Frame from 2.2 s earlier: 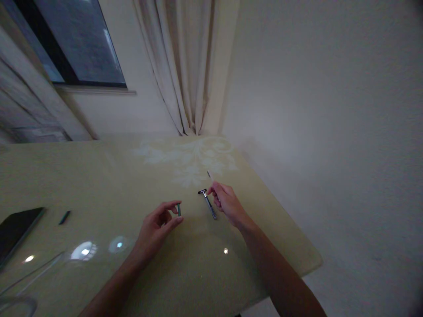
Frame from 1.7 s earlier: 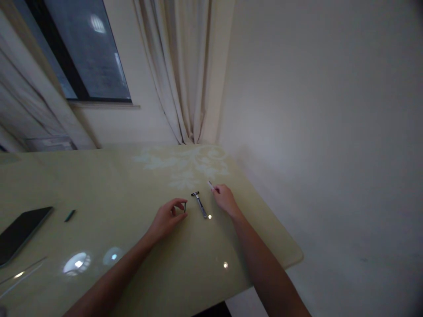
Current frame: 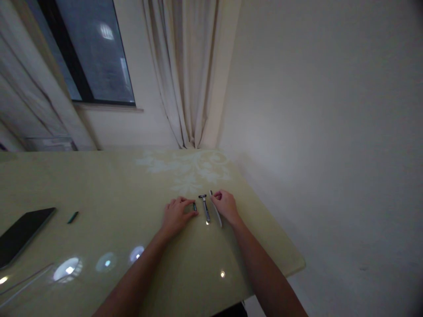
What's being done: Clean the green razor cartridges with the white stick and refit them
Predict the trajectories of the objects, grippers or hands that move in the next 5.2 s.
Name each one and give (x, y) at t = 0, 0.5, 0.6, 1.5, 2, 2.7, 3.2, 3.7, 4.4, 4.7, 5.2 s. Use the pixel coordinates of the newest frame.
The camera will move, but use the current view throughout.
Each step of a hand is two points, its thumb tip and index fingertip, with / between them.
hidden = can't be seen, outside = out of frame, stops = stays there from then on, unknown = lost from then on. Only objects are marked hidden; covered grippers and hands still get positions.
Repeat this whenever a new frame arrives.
silver and black razor handle: (206, 210) (206, 210) (206, 210) (206, 210) (204, 210) (195, 215) (149, 222) (146, 223) (181, 205) (184, 202) (178, 209)
white toothbrush stick: (216, 210) (216, 209) (216, 209) (218, 210) (212, 212) (201, 215) (156, 220) (160, 205) stops
green razor cartridge: (195, 207) (195, 207) (195, 207) (195, 207) (195, 207) (174, 211) (137, 217) stops
green razor cartridge: (202, 196) (202, 196) (202, 196) (202, 196) (200, 197) (192, 200) (151, 205) (150, 205) (179, 198) (176, 196) (171, 205)
left hand: (195, 210)/(195, 202) (181, 199)/(182, 208) (175, 196)/(174, 211) (183, 244)/(175, 262) (183, 227)/(183, 225) (175, 216)/(176, 210) (139, 221)/(139, 215) (155, 213)/(147, 222) (181, 220)/(177, 223) (177, 221)/(173, 203) (176, 222)/(177, 210)
right hand: (213, 198)/(214, 198) (219, 190)/(222, 194) (220, 190)/(222, 194) (215, 201)/(218, 203) (210, 205)/(210, 205) (200, 210)/(199, 208) (158, 214)/(160, 211) (157, 217)/(170, 216) (176, 210)/(175, 219) (183, 208)/(179, 223) (181, 211)/(183, 230)

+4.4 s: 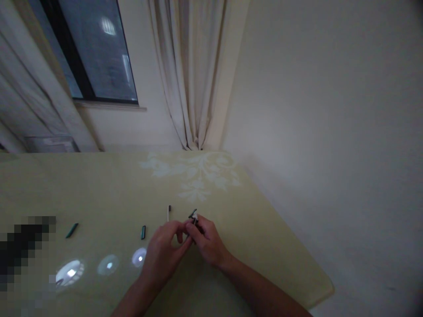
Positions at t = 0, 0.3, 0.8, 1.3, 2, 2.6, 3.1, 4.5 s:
silver and black razor handle: (195, 223) (199, 220) (193, 230) (191, 231) (191, 232) (198, 231) (226, 205) (231, 203)
green razor cartridge: (192, 214) (190, 216) (184, 229) (182, 232) (183, 233) (181, 234) (202, 227) hidden
left hand: (191, 233)/(187, 237) (187, 236)/(181, 214) (186, 239)/(187, 223) (188, 243)/(189, 225) (187, 245)/(189, 227) (185, 243)/(187, 224) (205, 233)/(204, 222) (170, 217)/(169, 209)
right hand: (186, 224)/(184, 232) (195, 223)/(189, 238) (193, 227)/(195, 248) (193, 233)/(192, 254) (193, 233)/(194, 253) (197, 228)/(198, 250) (222, 194)/(218, 209) (227, 192)/(220, 205)

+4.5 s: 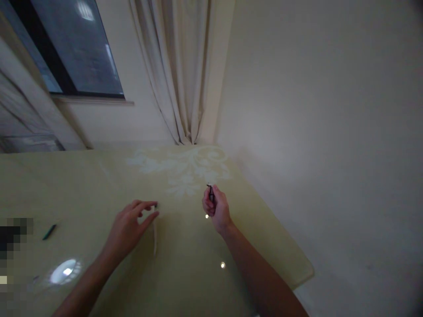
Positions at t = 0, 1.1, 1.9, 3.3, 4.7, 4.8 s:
silver and black razor handle: (211, 195) (209, 197) (184, 224) (179, 227) (180, 252) (178, 252)
green razor cartridge: hidden (141, 224) (163, 231) (161, 239) (162, 236) (161, 234)
left hand: (157, 212)/(157, 205) (139, 233)/(139, 222) (164, 242)/(171, 224) (167, 254)/(171, 230) (172, 237)/(178, 236) (171, 238)/(177, 234)
right hand: (213, 185)/(207, 199) (211, 186)/(207, 198) (167, 234)/(173, 233) (169, 242)/(168, 246) (172, 245)/(167, 240) (171, 246)/(166, 239)

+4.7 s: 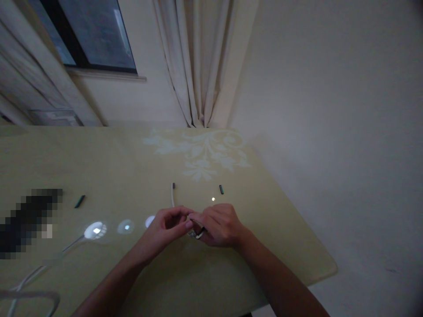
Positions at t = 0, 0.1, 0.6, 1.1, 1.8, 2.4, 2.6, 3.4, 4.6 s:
silver and black razor handle: (199, 234) (198, 234) (201, 215) (201, 218) stops
green razor cartridge: (188, 221) (187, 219) (180, 211) (181, 215) stops
left hand: (194, 221)/(197, 219) (192, 221)/(196, 217) (180, 220)/(184, 201) (183, 226)/(186, 204) stops
right hand: (192, 227)/(187, 221) (191, 228)/(186, 221) (195, 218)/(190, 224) (193, 222)/(188, 226) stops

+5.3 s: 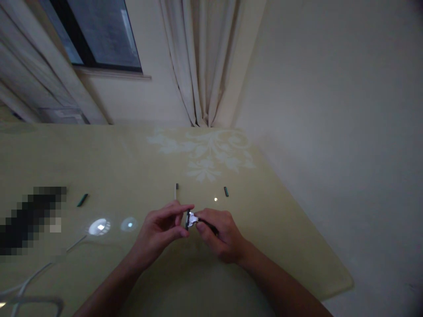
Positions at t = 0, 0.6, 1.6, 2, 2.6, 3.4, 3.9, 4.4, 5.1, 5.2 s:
silver and black razor handle: (205, 224) (206, 223) (204, 218) (206, 219) (208, 216) (241, 198) stops
white toothbrush stick: (176, 195) (176, 195) (176, 195) (176, 195) (176, 195) (178, 206) (187, 206) (207, 205) (249, 179) (249, 180)
green razor cartridge: (187, 220) (188, 220) (188, 217) (190, 217) (191, 214) (230, 179) (232, 180) stops
left hand: (192, 229)/(193, 207) (192, 229)/(193, 207) (191, 226)/(192, 206) (192, 224)/(194, 205) (191, 221)/(193, 201) (178, 212)/(172, 222) (189, 211)/(181, 221) (207, 211)/(202, 222) (226, 195)/(223, 188) (226, 197)/(223, 191)
right hand: (198, 226)/(192, 231) (196, 225)/(192, 232) (196, 220)/(190, 225) (196, 220)/(193, 226) (197, 218)/(195, 226) (234, 182)/(232, 186) (234, 183)/(233, 185) (227, 184)/(216, 189) (249, 167)/(240, 179) (249, 167)/(240, 179)

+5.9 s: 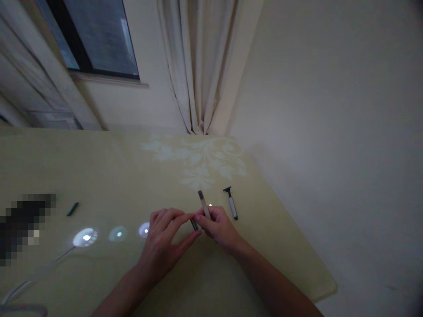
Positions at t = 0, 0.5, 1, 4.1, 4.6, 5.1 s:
white toothbrush stick: (207, 211) (209, 211) (200, 215) (199, 208) (199, 207) (202, 207)
green razor cartridge: (194, 224) (194, 222) (187, 220) hidden hidden (178, 311)
left hand: (194, 228)/(193, 214) (194, 228)/(192, 211) (186, 225)/(184, 211) unknown
right hand: (193, 215)/(196, 224) (196, 214)/(198, 222) (201, 214)/(192, 222) (196, 204)/(192, 210) stops

